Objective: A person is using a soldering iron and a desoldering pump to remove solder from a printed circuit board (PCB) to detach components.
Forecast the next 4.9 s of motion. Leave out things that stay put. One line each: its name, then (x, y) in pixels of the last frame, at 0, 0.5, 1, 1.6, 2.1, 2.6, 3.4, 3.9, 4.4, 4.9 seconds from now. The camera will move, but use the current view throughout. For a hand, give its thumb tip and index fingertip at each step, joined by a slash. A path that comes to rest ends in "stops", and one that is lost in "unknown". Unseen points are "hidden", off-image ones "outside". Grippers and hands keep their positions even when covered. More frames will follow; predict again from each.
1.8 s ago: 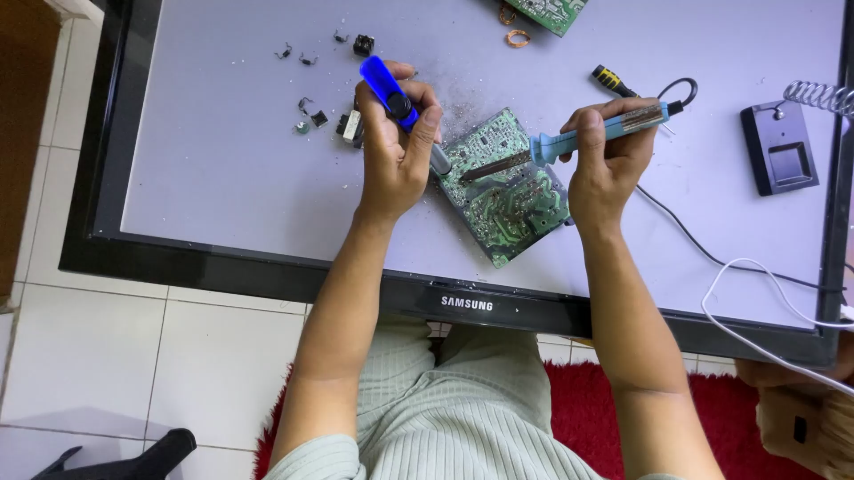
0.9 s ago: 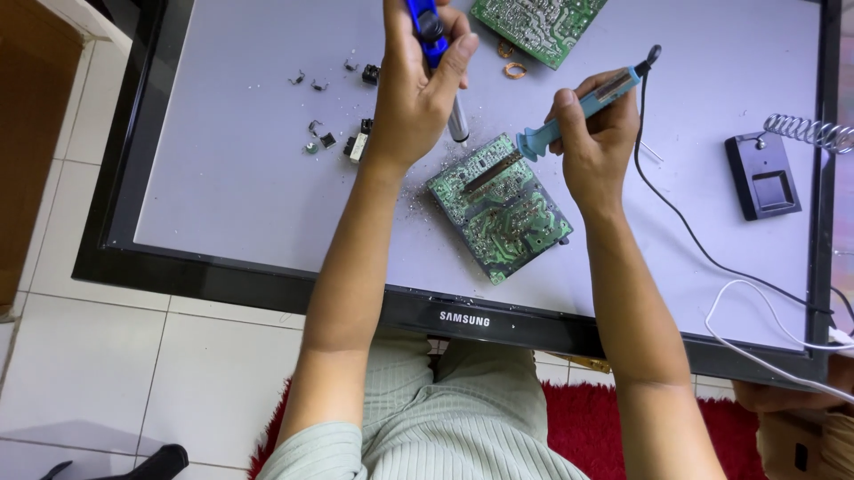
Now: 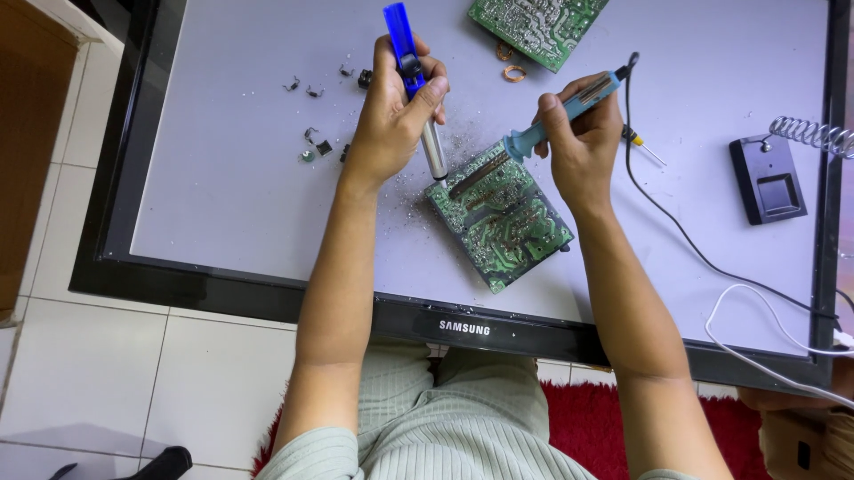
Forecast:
blue and silver desoldering pump: (416, 88) (436, 132) (449, 137) (376, 87) (441, 86) (448, 93) (445, 91) (458, 98) (464, 110) (473, 117)
light blue soldering iron: (536, 133) (570, 125) (575, 124) (581, 119) (593, 133) (598, 136) (581, 142) (579, 137) (588, 137) (600, 142)
green circuit board with dark edges: (499, 217) (497, 215) (490, 209) (475, 187) stops
left hand: (443, 80)/(428, 55) (457, 144)/(454, 151) (469, 152)/(460, 158) (405, 72)/(399, 72) (465, 77)/(445, 35) (474, 86)/(457, 60) (468, 80)/(451, 63) (481, 91)/(466, 72) (486, 104)/(473, 88) (496, 112)/(484, 97)
right hand: (544, 95)/(562, 100) (588, 75)/(602, 83) (583, 77)/(601, 85) (614, 76)/(607, 91) (634, 101)/(626, 108) (642, 104)/(632, 112) (585, 112)/(597, 118) (592, 104)/(598, 118) (606, 100)/(615, 110) (615, 110)/(623, 115)

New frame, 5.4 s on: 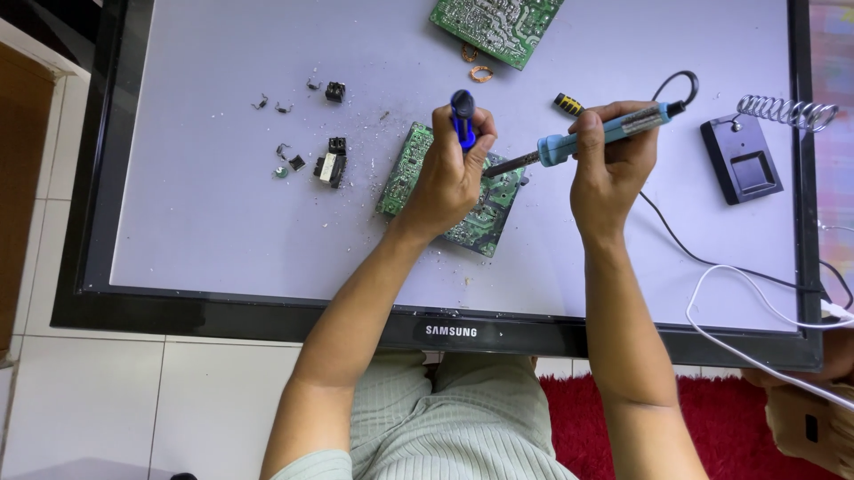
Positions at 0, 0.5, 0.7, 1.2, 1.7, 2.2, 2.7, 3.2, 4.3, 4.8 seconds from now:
blue and silver desoldering pump: (464, 136) (420, 138) (426, 143) (429, 121) (419, 116) (430, 121) (455, 135) (459, 134) (436, 120) (429, 119)
light blue soldering iron: (574, 144) (586, 148) (577, 153) (555, 164) (544, 165) (543, 171) (584, 140) (585, 146) (575, 139) (565, 140)
left hand: (486, 135)/(484, 123) (389, 117)/(444, 143) (413, 116)/(450, 159) (436, 108)/(460, 108) (451, 115)/(432, 81) (455, 113)/(437, 100) (478, 126)/(467, 116) (485, 133)/(479, 122) (442, 110)/(464, 117) (454, 111)/(451, 103)
right hand: (592, 111)/(599, 113) (612, 115)/(616, 118) (600, 119)/(603, 123) (561, 145)/(575, 144) (534, 149)/(544, 150) (531, 158)/(548, 156) (608, 109)/(613, 112) (602, 112)/(614, 111) (588, 116)/(608, 117) (579, 116)/(597, 121)

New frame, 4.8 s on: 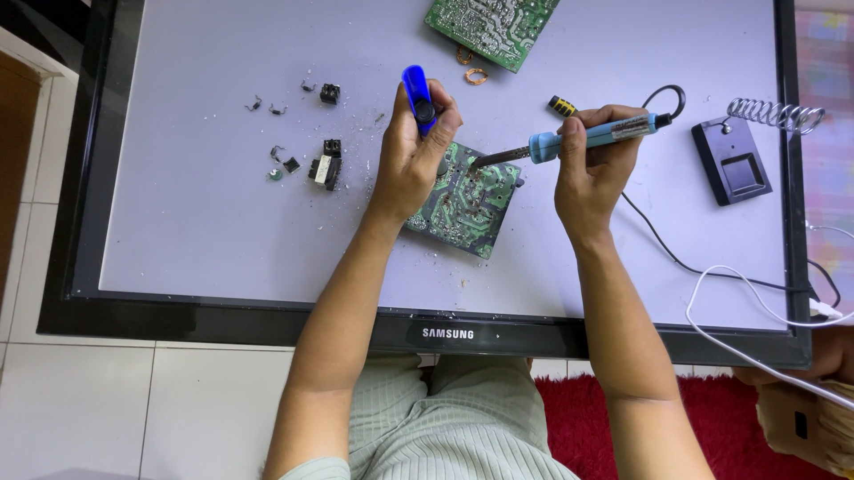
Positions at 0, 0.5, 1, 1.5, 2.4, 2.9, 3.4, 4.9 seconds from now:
blue and silver desoldering pump: (427, 121) (424, 121) (429, 121) (431, 123) (458, 131) (437, 116) (439, 145) (390, 107)
light blue soldering iron: (562, 143) (559, 147) (566, 140) (571, 142) (588, 139) (592, 140) (590, 142) (549, 145)
left hand: (452, 114)/(449, 106) (450, 111)/(444, 105) (452, 114)/(438, 104) (455, 115)/(439, 106) (482, 126)/(470, 117) (467, 116)/(456, 104) (427, 119)/(454, 161) (415, 97)/(405, 81)
right hand: (575, 119)/(593, 123) (572, 127)/(594, 132) (576, 111)/(600, 127) (581, 105)/(605, 139) (611, 104)/(623, 133) (616, 107)/(628, 129) (620, 103)/(627, 120) (563, 116)/(576, 127)

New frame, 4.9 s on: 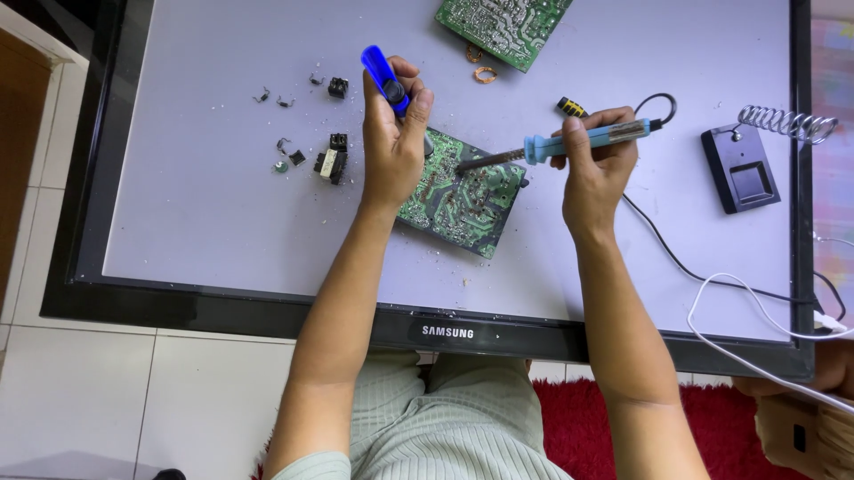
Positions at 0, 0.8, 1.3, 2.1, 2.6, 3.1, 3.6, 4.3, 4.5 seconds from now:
light blue soldering iron: (556, 147) (550, 145) (552, 139) (562, 140) (556, 138) (550, 150) (531, 166) (533, 142) (533, 137)
right hand: (572, 118)/(585, 130) (562, 121)/(583, 122) (564, 123)/(585, 114) (573, 123)/(597, 115) (568, 121)/(589, 116) (554, 137)/(584, 126) (533, 163)/(552, 153) (540, 142)/(550, 128) (534, 131)/(548, 120)

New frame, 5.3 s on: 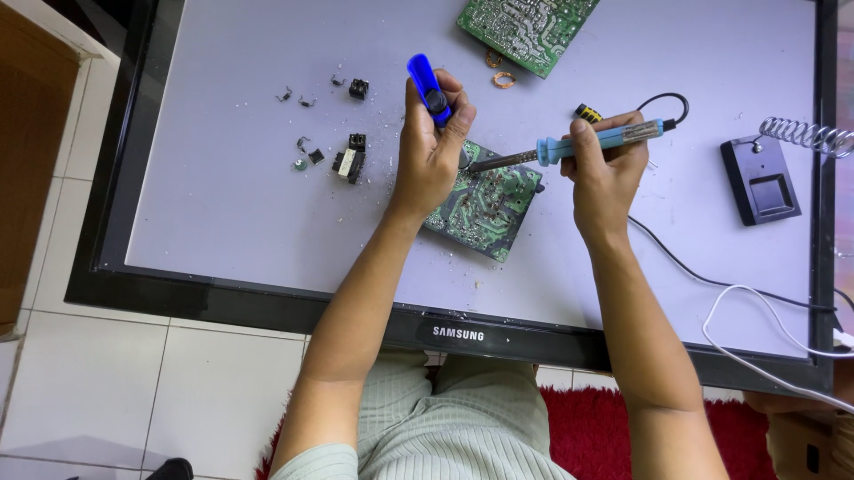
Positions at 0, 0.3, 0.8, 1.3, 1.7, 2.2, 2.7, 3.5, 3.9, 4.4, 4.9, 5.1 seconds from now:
blue and silver desoldering pump: (440, 113) (451, 120) (479, 126) (439, 119) (441, 129) (455, 120) (443, 110) (449, 118) (454, 121) (464, 122) (432, 122) (429, 134)
light blue soldering iron: (567, 148) (589, 153) (586, 156) (576, 160) (570, 159) (564, 165) (559, 169) (568, 163) (583, 162) (583, 161) (587, 150) (586, 151)
left hand: (468, 106)/(457, 91) (480, 114)/(470, 99) (501, 131)/(502, 122) (438, 106)/(462, 122) (438, 103)/(457, 143) (465, 112)/(485, 113) (452, 102)/(473, 104) (481, 115)/(470, 93) (486, 118)/(475, 96) (494, 125)/(485, 117) (424, 96)/(452, 116) (407, 100)/(442, 145)
right hand: (580, 120)/(594, 137) (610, 119)/(624, 138) (609, 130)/(617, 138) (593, 136)/(608, 147) (586, 138)/(606, 145) (576, 148)/(599, 148) (563, 153)/(593, 152) (578, 142)/(605, 147) (600, 134)/(626, 149) (601, 134)/(624, 145) (612, 129)/(633, 137) (613, 128)/(630, 138)

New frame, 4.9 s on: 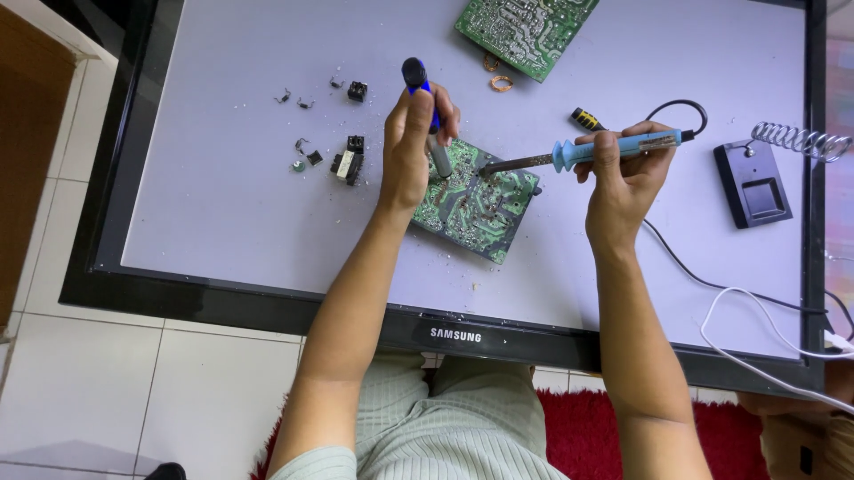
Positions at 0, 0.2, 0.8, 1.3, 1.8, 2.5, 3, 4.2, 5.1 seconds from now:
blue and silver desoldering pump: (431, 123) (428, 134) (448, 119) (427, 110) (407, 100) (413, 102) (414, 102) (422, 104) (424, 102)
light blue soldering iron: (583, 152) (583, 153) (582, 154) (572, 146) (565, 146) stops
left hand: (423, 97)/(450, 118) (406, 101)/(441, 146) (456, 111)/(474, 115) (444, 102)/(449, 95) (427, 93)/(409, 76) (431, 93)/(417, 81) (434, 94)/(420, 84) (444, 97)/(428, 88) (448, 96)/(430, 81)
right hand: (609, 131)/(629, 139) (609, 131)/(626, 141) (606, 132)/(624, 140) (597, 133)/(606, 139) (587, 134)/(599, 138) (582, 133)/(600, 138) (580, 130)/(599, 136) (584, 124)/(601, 132) (589, 119)/(594, 127)

